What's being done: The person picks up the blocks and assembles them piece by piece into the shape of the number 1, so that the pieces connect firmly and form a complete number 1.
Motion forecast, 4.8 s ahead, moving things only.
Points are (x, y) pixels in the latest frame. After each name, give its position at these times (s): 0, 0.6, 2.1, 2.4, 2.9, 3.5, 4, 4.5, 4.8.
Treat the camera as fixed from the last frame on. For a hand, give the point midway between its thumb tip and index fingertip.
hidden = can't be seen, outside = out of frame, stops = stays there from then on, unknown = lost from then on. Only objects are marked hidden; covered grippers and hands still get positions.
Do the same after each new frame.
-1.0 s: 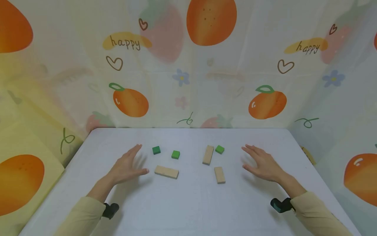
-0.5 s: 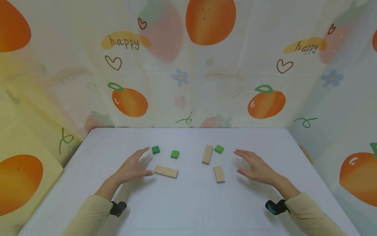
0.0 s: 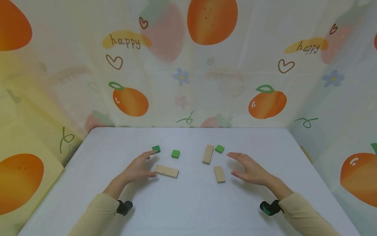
long wooden block: (167, 171) (167, 171) (167, 170) (167, 169) (167, 168) (171, 169) (173, 171) (180, 179) (184, 183)
left hand: (153, 163) (156, 166) (156, 168) (156, 168) (156, 166) (159, 168) (161, 171) (167, 179) (171, 184)
right hand: (226, 163) (222, 167) (217, 170) (217, 171) stops

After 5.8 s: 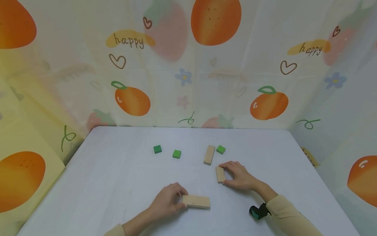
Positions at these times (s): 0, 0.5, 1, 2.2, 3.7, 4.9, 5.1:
long wooden block: (196, 201) (197, 206) (197, 209) stops
short wooden block: (220, 174) (220, 174) (220, 175) (217, 174) (198, 190) (197, 195) (197, 195)
left hand: (183, 199) (184, 204) (184, 208) stops
right hand: (217, 173) (217, 173) (217, 174) (214, 173) (196, 188) (194, 192) (195, 192)

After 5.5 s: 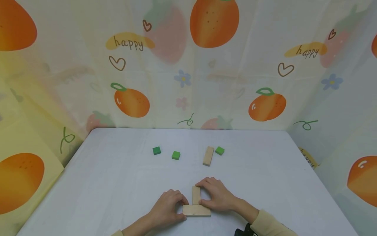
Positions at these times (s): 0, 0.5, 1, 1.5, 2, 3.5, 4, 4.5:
right hand: (194, 192) (194, 190) (199, 174) (205, 161) (208, 155) stops

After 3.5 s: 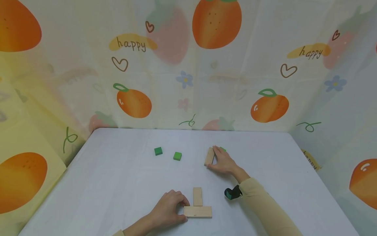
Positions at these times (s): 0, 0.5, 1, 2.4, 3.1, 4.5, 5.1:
long wooden block: (210, 157) (209, 157) (210, 157) (201, 167) (198, 173) stops
right hand: (207, 155) (207, 156) (207, 156) (197, 166) (194, 171) (193, 174) (193, 174)

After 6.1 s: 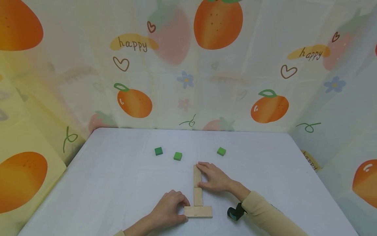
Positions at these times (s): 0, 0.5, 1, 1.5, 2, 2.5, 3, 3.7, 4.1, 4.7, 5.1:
small light green block: (221, 151) (221, 151) (221, 151) (221, 151) (222, 151) (221, 151) (222, 151) (221, 151) (219, 151) (210, 152) (206, 154)
right hand: (194, 173) (200, 164) (212, 152) (217, 150) (219, 150) (219, 150) (219, 151) (218, 151) (216, 151) (207, 152) (203, 154)

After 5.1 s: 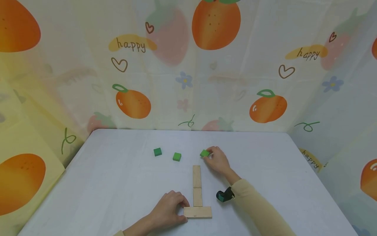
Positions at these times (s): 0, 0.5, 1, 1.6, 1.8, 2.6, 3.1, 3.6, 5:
small light green block: (205, 154) (200, 157) (199, 159) stops
right hand: (202, 154) (198, 157) (196, 158) stops

